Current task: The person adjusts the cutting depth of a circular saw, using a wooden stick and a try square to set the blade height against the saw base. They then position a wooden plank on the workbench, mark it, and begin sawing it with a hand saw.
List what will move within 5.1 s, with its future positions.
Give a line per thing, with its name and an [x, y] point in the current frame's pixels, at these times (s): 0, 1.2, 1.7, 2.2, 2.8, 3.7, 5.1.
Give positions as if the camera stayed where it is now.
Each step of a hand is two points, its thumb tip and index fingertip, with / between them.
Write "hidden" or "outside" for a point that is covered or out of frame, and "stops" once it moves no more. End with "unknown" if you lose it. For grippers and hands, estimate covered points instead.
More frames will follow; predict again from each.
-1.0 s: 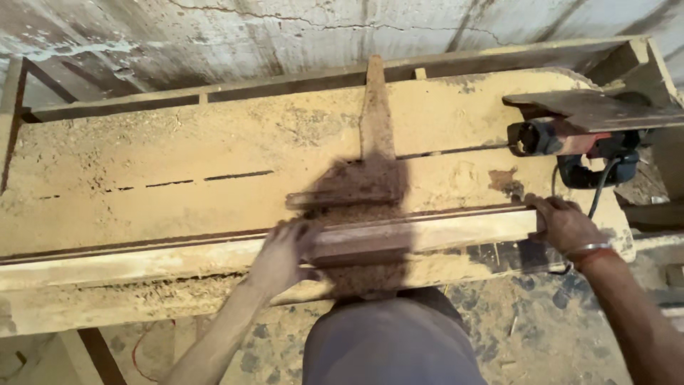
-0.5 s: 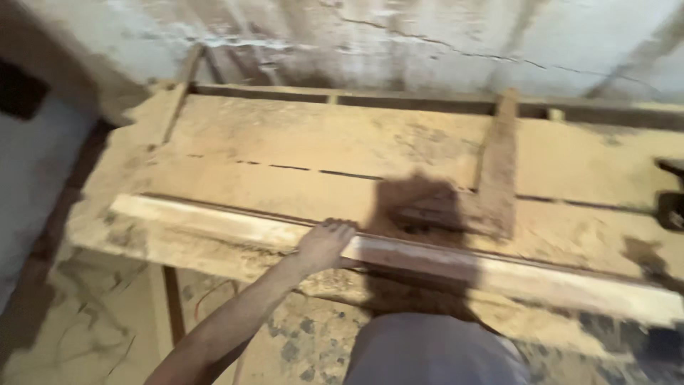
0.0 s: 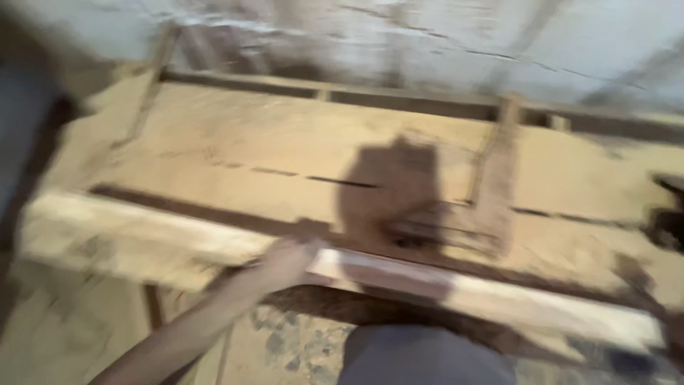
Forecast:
long pale wooden plank: [337, 267] [423, 253] [340, 239] [241, 223] [302, 238] [309, 218] [316, 215]
left hand: [329, 284]/[317, 247] [530, 303]/[538, 271] [479, 290]/[471, 268] [483, 285]/[469, 272] [517, 277]/[501, 265] [542, 279]/[536, 249] [509, 250]/[511, 221]
right hand: [637, 347]/[628, 292] outside outside outside outside outside outside

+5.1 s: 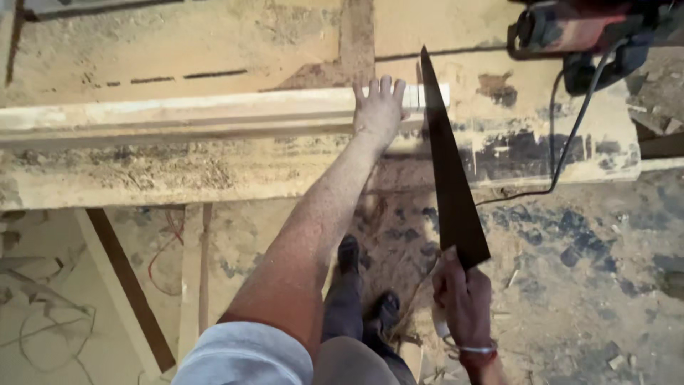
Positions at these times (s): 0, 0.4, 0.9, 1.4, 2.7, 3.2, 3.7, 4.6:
long pale wooden plank: [203, 114] [217, 112] [224, 112] [230, 108] [217, 110] stops
hand saw with dark blade and cream handle: [451, 187] [439, 184] [427, 190] [436, 214] [445, 208] [443, 236] [446, 222] [425, 145]
left hand: [405, 114]/[398, 82] [408, 113]/[399, 78] [409, 109]/[401, 79] [405, 103]/[403, 75] [404, 96]/[406, 74] [409, 102]/[404, 73] [409, 102]/[405, 77] [403, 95]/[405, 74]
right hand: [454, 253]/[443, 290] [445, 245]/[427, 254] [446, 250]/[438, 243] [444, 291]/[448, 276] [457, 279]/[453, 253] [455, 294]/[444, 287] [451, 288]/[444, 295] [438, 210]/[430, 225]

